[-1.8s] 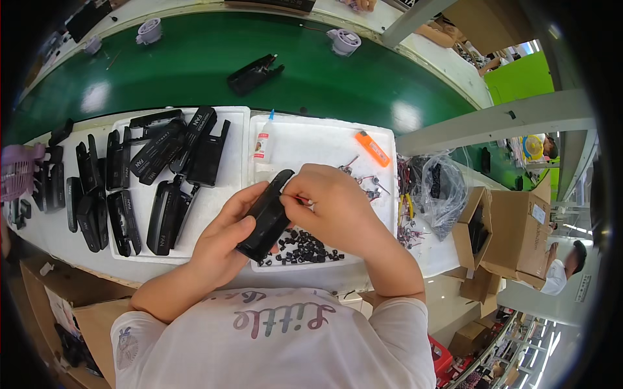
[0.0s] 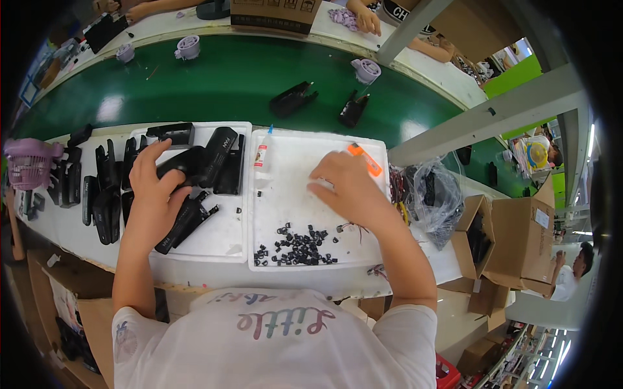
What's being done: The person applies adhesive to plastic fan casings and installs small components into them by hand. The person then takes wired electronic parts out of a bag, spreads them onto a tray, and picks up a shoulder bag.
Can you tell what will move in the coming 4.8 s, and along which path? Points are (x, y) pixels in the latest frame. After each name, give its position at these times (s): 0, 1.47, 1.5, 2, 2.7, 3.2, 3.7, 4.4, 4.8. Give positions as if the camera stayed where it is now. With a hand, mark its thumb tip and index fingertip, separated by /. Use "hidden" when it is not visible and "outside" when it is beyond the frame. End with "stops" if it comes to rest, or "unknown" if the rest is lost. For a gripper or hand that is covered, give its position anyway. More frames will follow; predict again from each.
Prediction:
black plastic fan casing: (179, 163) (250, 207) (251, 204) (256, 212) (255, 213) (255, 215) (247, 227) (254, 255) (260, 233)
small black plastic button: hidden (287, 192) (288, 192) (289, 204) (290, 222) (294, 220) (278, 229) (281, 229) hidden
left hand: (179, 188)/(175, 181) (265, 240)/(277, 200) (264, 233)/(276, 194) (257, 242)/(279, 208) (252, 232)/(277, 208) (253, 238)/(277, 208) (271, 265)/(271, 212) (284, 268)/(282, 222) (279, 269)/(279, 218)
right hand: (318, 184)/(320, 176) (293, 199)/(291, 194) (295, 197)/(293, 193) (294, 218)/(288, 210) (299, 228)/(293, 219) (304, 225)/(302, 216) (285, 233)/(286, 227) (287, 233)/(293, 228) (288, 236)/(297, 231)

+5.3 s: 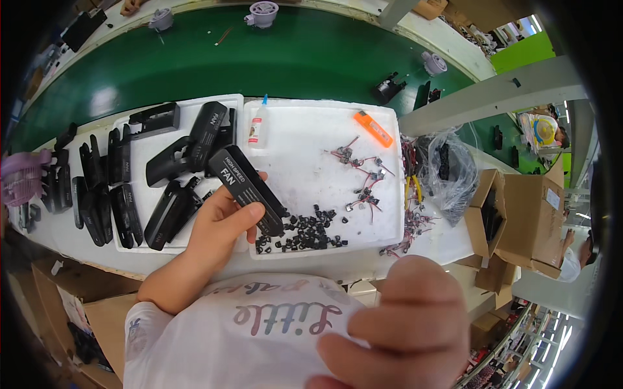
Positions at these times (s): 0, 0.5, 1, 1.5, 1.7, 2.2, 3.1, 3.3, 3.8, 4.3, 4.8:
black plastic fan casing: (247, 189) (241, 187) (194, 166) (221, 180) (223, 183) (225, 185) (224, 186) (222, 185) (212, 185) (240, 199) (268, 220)
glue bottle with blue nozzle: (257, 125) (257, 125) (257, 125) (256, 127) (288, 125) (294, 203) (306, 191) (306, 123) (288, 127) stops
left hand: (261, 205)/(263, 179) (252, 200)/(259, 179) (188, 170)/(212, 151) (202, 180)/(239, 164) (202, 190)/(243, 168) (206, 196)/(247, 174) (204, 197)/(244, 175) (224, 214)/(237, 169) (238, 220)/(208, 150) (210, 199)/(219, 164) (257, 224)/(270, 178)
right hand: (337, 376)/(331, 387) outside (392, 244)/(385, 240) (257, 136)/(255, 131) (276, 129)/(279, 118) (258, 215)/(261, 204) (259, 206)/(262, 198) (286, 121)/(288, 116) (320, 177)/(319, 171) (310, 206)/(313, 200) (299, 188)/(304, 181)

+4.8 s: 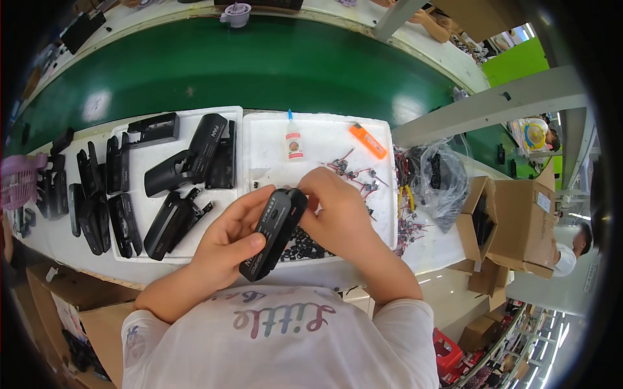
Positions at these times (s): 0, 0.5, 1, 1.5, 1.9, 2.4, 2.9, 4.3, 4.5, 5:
black plastic fan casing: (273, 233) (264, 227) (259, 228) (266, 231) (272, 235) (272, 232) (273, 231) (257, 235) stops
glue bottle with blue nozzle: (293, 139) (293, 139) (293, 139) (293, 139) (293, 139) (293, 139) (293, 139) (343, 157) (360, 201) (339, 225)
left hand: (262, 238)/(275, 191) (245, 222)/(269, 185) (236, 217)/(272, 189) (266, 263)/(265, 187) (276, 270)/(272, 212) (277, 268)/(273, 211) (278, 268)/(276, 211) (244, 234)/(272, 203) (248, 233)/(275, 204) (250, 235)/(277, 206)
right hand: (302, 201)/(307, 194) (301, 209)/(299, 198) (304, 214)/(306, 208) (284, 227)/(286, 215) (278, 232)/(284, 220) (279, 230)/(283, 220) (277, 229)/(284, 219) (324, 155)/(338, 141) (325, 197)/(333, 178) (316, 222)/(308, 210)

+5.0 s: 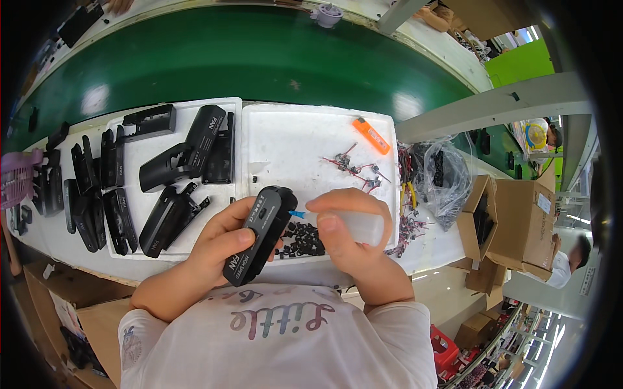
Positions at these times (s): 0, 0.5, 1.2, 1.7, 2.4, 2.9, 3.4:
black plastic fan casing: (260, 234) (260, 235) (262, 238) (261, 230) (257, 218) stops
glue bottle with blue nozzle: (346, 225) (344, 226) (343, 231) (341, 160) (285, 123) stops
small wired circuit board: hidden hidden hidden hidden hidden (367, 181) (343, 171)
left hand: (249, 232)/(277, 202) (250, 232)/(278, 202) (252, 232)/(279, 207) (246, 221)/(279, 204) (234, 197)/(269, 191) stops
right hand: (319, 220)/(311, 207) (314, 222)/(308, 208) (308, 228)/(306, 216) (320, 153)/(321, 143) (308, 208)/(305, 199) (367, 182)/(371, 178) (345, 183)/(346, 179)

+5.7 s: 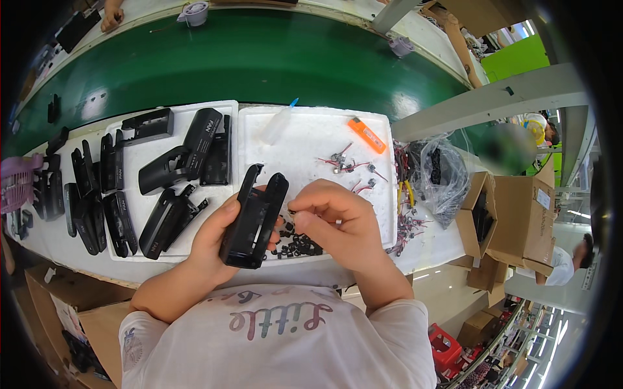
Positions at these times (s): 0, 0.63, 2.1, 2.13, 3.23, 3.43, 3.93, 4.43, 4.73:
black plastic fan casing: (254, 219) (253, 223) (253, 222) (253, 222) (286, 82) (288, 96) stops
left hand: (230, 200)/(266, 191) (242, 204)/(275, 198) (244, 200)/(270, 203) (244, 201)/(270, 203) (253, 202)/(275, 196) (248, 264)/(265, 243) (79, 198)/(69, 193) (111, 233)/(79, 198) (81, 213)/(64, 198)
right hand: (300, 221)/(294, 209) (280, 207)/(274, 181) (276, 205)/(266, 183) (276, 206)/(266, 186) (309, 111)/(311, 106) (321, 98)/(324, 94) (303, 120)/(305, 105) (164, 276)/(147, 245) (111, 279)/(106, 223)

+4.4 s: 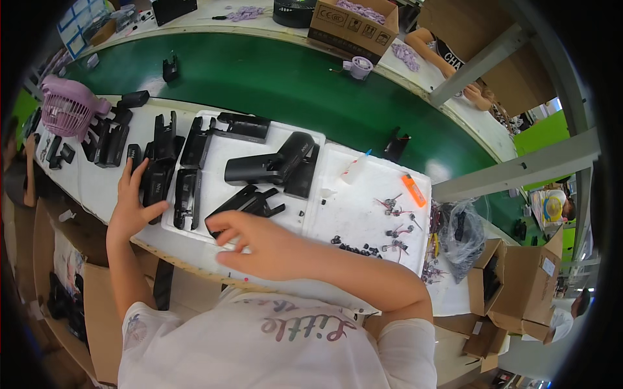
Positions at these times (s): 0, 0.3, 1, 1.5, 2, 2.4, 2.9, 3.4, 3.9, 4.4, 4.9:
bunch of black fan casings: (156, 173) (153, 164) (156, 151) (156, 151) (155, 151) (152, 150) (150, 154) (144, 157) (135, 162) (176, 147) (286, 173)
left hand: (165, 206)/(144, 160) (139, 175)/(125, 154) (153, 157)/(148, 123) (159, 149)/(159, 123) (156, 149)/(156, 134) (154, 145)/(151, 139) (148, 149)/(145, 143) (140, 159)/(140, 151) (128, 161)/(129, 156) (166, 166)/(161, 143) (288, 183)/(275, 157)
right hand: (224, 255)/(215, 224) (159, 243)/(168, 194) (135, 187)/(160, 153) (133, 198)/(156, 159) (138, 195)/(161, 158) (143, 190)/(166, 158) (138, 194)/(158, 160) (129, 186)/(151, 158) (129, 181)/(146, 162) (166, 195)/(192, 152) (278, 213)/(309, 180)

